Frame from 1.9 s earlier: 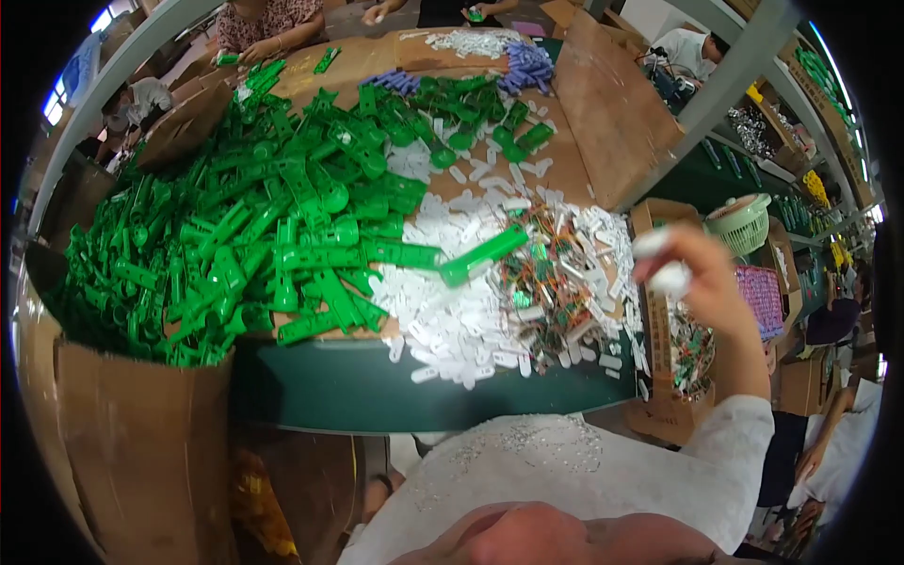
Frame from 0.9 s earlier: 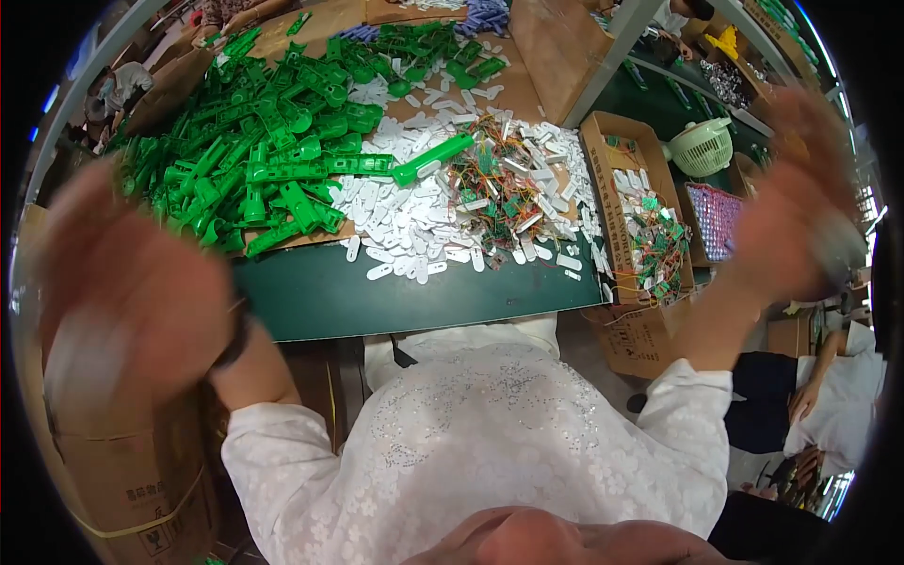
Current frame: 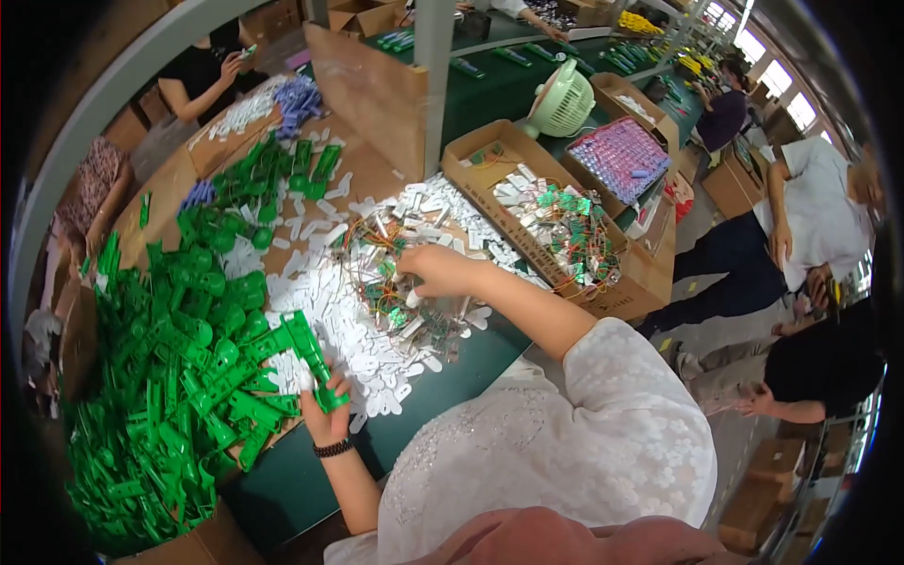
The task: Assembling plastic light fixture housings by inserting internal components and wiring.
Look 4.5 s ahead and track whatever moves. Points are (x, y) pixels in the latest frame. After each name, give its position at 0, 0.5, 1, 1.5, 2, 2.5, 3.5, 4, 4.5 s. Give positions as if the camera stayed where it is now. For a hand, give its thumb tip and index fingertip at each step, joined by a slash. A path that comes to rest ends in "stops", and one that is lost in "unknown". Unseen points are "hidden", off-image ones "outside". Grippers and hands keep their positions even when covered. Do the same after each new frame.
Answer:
green plastic housing: (314, 360) (321, 372) (308, 373) (314, 356) (314, 367) (313, 361) (315, 382) (329, 372) (328, 369)
small circuit board with wires: (391, 266) (416, 209) (403, 281) (385, 315) (386, 317) (385, 325) (365, 358) (382, 349) (379, 349)
left hand: (306, 369)/(316, 352) (331, 387)/(337, 374) (349, 374)/(330, 364) (374, 347)/(346, 336) (383, 344)/(351, 339) (384, 339)/(353, 337) (347, 369)/(339, 363) (362, 358)/(355, 355) (355, 357)/(348, 350)
right hand: (420, 286)/(408, 276) (416, 220)/(403, 200) (418, 286)/(404, 270) (404, 320)/(396, 304) (408, 329)/(403, 313) (407, 322)/(400, 313) (371, 357)/(352, 351) (386, 347)/(370, 342) (385, 346)/(368, 342)

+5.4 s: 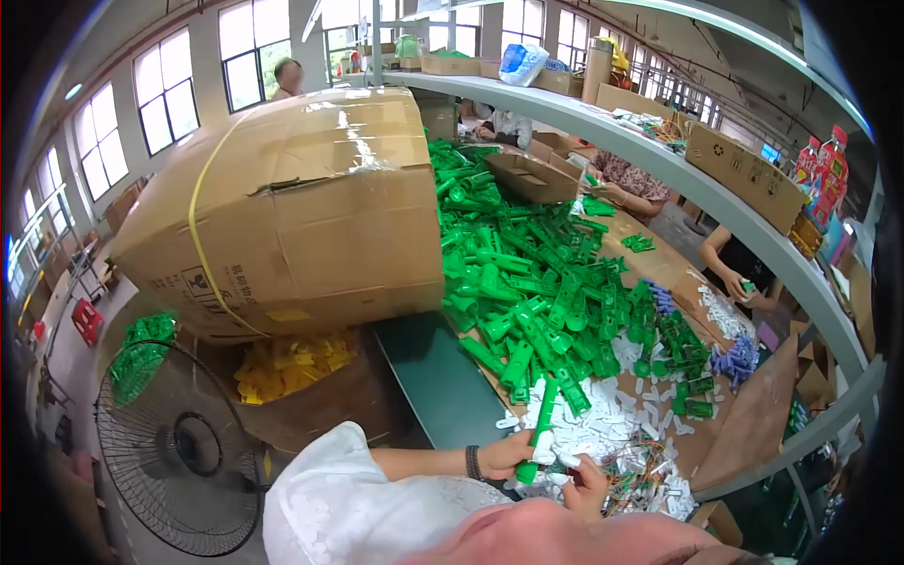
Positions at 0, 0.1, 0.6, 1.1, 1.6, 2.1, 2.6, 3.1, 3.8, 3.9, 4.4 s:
green plastic housing: (542, 424) (538, 427) (552, 435) (555, 416) (571, 425) (559, 428) (564, 460) (567, 376) (563, 396) (566, 414) (559, 466)
small circuit board with wires: (559, 469) (552, 472) (567, 481) (600, 444) (579, 444) (568, 449) (555, 482) (570, 404) (572, 412) (570, 429) (558, 467)
left hand: (549, 452)/(562, 434) (542, 454)/(554, 437) (551, 463)/(561, 446) (573, 402)/(587, 411) (571, 419)/(591, 432) (565, 425)/(584, 435) (559, 464)/(572, 450) (566, 390)/(583, 397) (555, 392)/(578, 413) (560, 408)/(579, 427) (555, 469)/(573, 454)
right hand: (557, 473)/(562, 459) (551, 476)/(554, 463) (565, 487)/(569, 481) (600, 459)/(610, 442) (585, 464)/(594, 444) (578, 465)/(583, 449) (567, 468)/(571, 454) (551, 485)/(558, 463) (638, 469)/(639, 459) (626, 454)/(635, 433) (624, 455)/(622, 439)

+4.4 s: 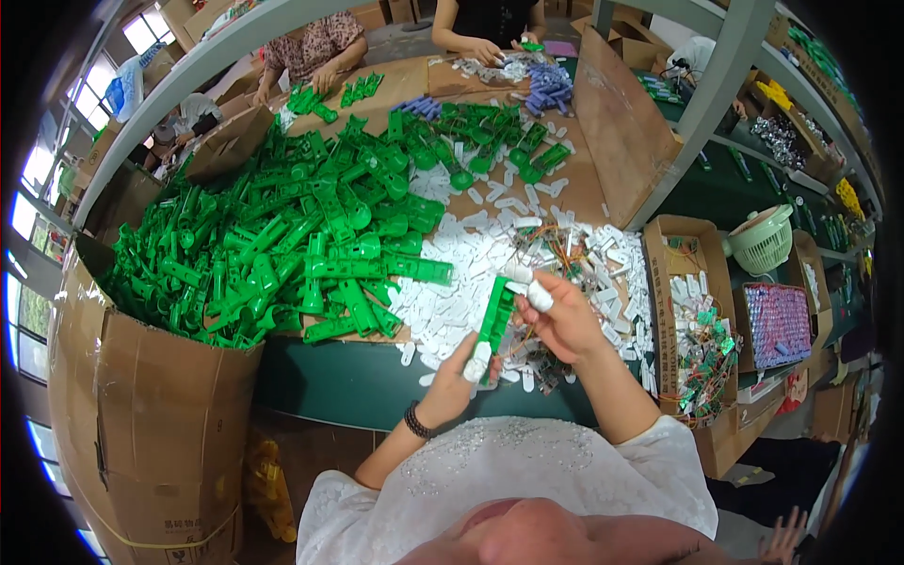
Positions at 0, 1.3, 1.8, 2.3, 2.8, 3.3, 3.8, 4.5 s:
green plastic housing: (494, 322) (550, 127) stops
green plastic housing: hidden (350, 299) (394, 316) (465, 324) (480, 330) (454, 322) (414, 298) (423, 317)
small circuit board with wires: hidden hidden hidden hidden hidden hidden (522, 298) (492, 348)
white plastic strip: hidden hidden (505, 268) (505, 341) (490, 349) (461, 338) (443, 322) (446, 339)
left hand: (485, 356)/(486, 324) (349, 306)/(360, 290) (379, 304)/(404, 300) (465, 322)/(476, 342) (457, 325)/(504, 335) (478, 345)/(469, 322) (471, 323)/(454, 299) (473, 346)/(459, 326)
right hand: (527, 289)/(509, 275) (473, 262)/(472, 246) (502, 288)/(499, 279) (514, 342)/(506, 332) (493, 350)/(503, 332) (522, 242)/(524, 236) (528, 306)/(537, 286) (505, 355)/(498, 336)

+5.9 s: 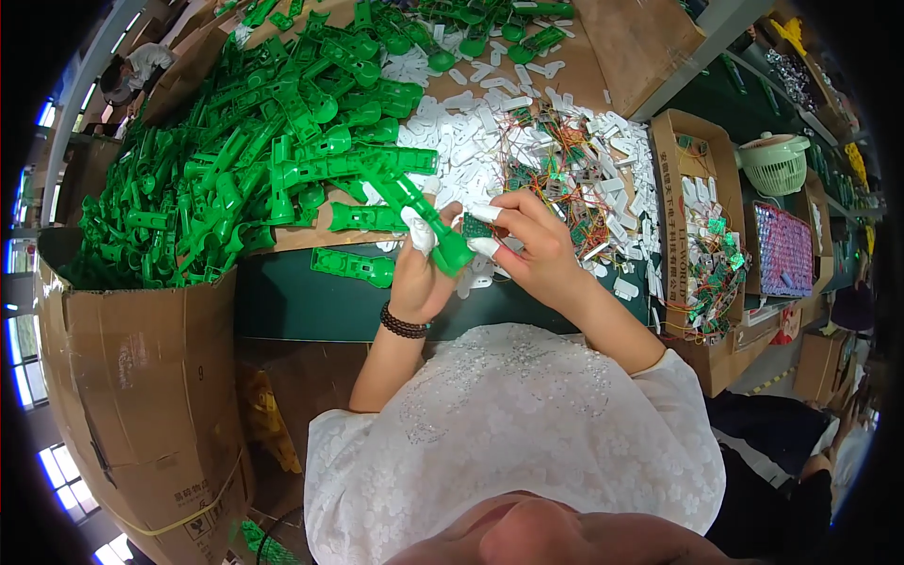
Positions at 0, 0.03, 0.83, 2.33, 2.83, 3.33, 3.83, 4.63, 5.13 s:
green plastic housing: (420, 215) (420, 215) (465, 196) (428, 194) (468, 210) (502, 232) (505, 251) hidden hidden
small circuit board with wires: (477, 229) (475, 230) (468, 248) (428, 232) (468, 249) (487, 272) hidden hidden hidden
white plastic strip: (415, 225) (416, 225) (448, 233) (412, 226) (450, 241) hidden hidden hidden hidden
left hand: (415, 222)/(440, 195) (412, 222)/(447, 196) (442, 228)/(481, 215) (400, 218)/(443, 212) (437, 231)/(479, 218) (479, 267)/(498, 245) (476, 260)/(498, 262) (360, 271)/(340, 256) (379, 274)/(348, 256)
right hand: (493, 239)/(487, 214) (491, 239)/(486, 214) (499, 249)/(486, 236) (576, 213)/(548, 168) (523, 174)/(520, 155) (538, 183)/(527, 161) (543, 215)/(520, 215) (462, 136)/(458, 139) (460, 185)/(450, 185)

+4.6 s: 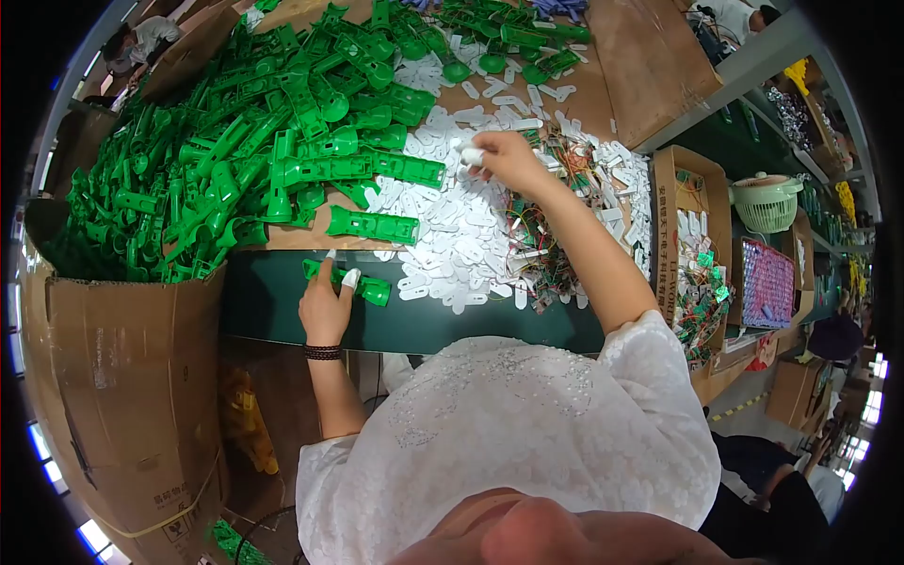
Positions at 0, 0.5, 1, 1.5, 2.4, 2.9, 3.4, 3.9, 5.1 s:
green plastic housing: (347, 282) (347, 277) (351, 278) (470, 245) (477, 245) (411, 243) (436, 242) (427, 199) (423, 220)
small circuit board with wires: hidden hidden hidden hidden hidden hidden (590, 175) (510, 227) (485, 252)
white plastic strip: hidden hidden hidden (516, 244) (486, 274) (420, 261) (472, 257) (462, 232) (433, 235)
left hand: (351, 279)/(332, 262) (370, 282)/(339, 262) (359, 297)/(341, 259) (472, 272)/(480, 253) (491, 290)/(465, 235) (443, 269)/(417, 231) (489, 258)/(465, 228) (491, 229)/(468, 205) (452, 236)/(456, 220)
right hand: (469, 152)/(464, 154) (460, 200)/(449, 199) (518, 208)/(521, 193) (518, 265)/(513, 254) (498, 267)/(478, 233) (604, 136)/(605, 121) (590, 173)/(592, 162) (523, 224)/(505, 204) (500, 259)/(501, 238)

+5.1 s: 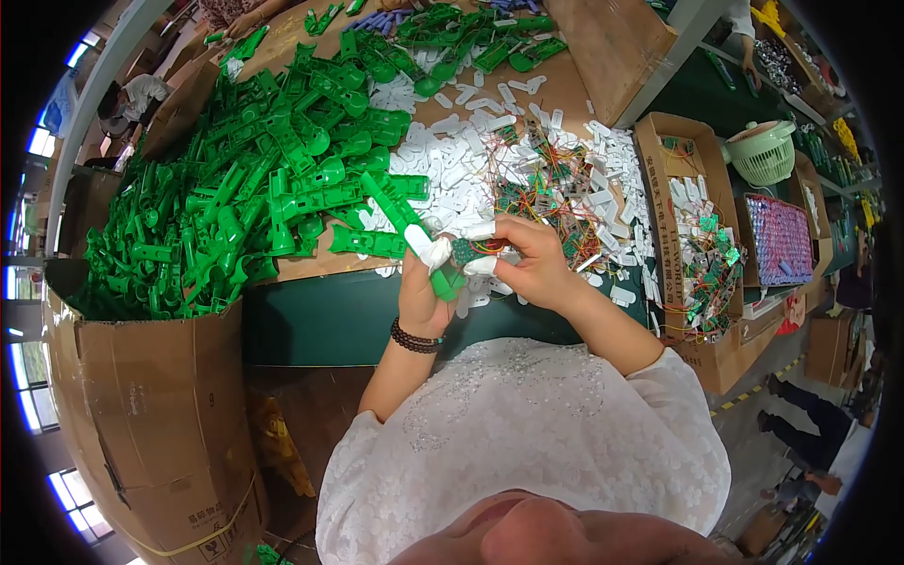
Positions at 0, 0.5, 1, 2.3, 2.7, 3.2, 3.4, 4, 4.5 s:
green plastic housing: (407, 230) (395, 236) (451, 209) (473, 228) (457, 228) (469, 226) (466, 232) (467, 237) (411, 209)
small circuit board with wires: (469, 251) (474, 238) (469, 248) (479, 264) (466, 263) (466, 273) (468, 277) (471, 280) (431, 246)
white plastic strip: (420, 243) (430, 254) (442, 244) hidden (445, 259) hidden hidden hidden hidden
left hand: (437, 241)/(441, 226) (454, 245)/(424, 220) (426, 237)/(469, 220) (465, 262)/(474, 227) (440, 247)/(471, 226) (455, 258)/(476, 220) (459, 264)/(481, 232) (475, 265)/(484, 246) (415, 230)/(434, 213)
right hand: (485, 257)/(482, 236) (493, 251)/(487, 230) (492, 253)/(483, 233) (476, 261)/(470, 247) (475, 261)/(460, 240) (479, 271)/(473, 255) (480, 277)/(476, 260) (483, 280)/(478, 257) (499, 304)/(478, 281)

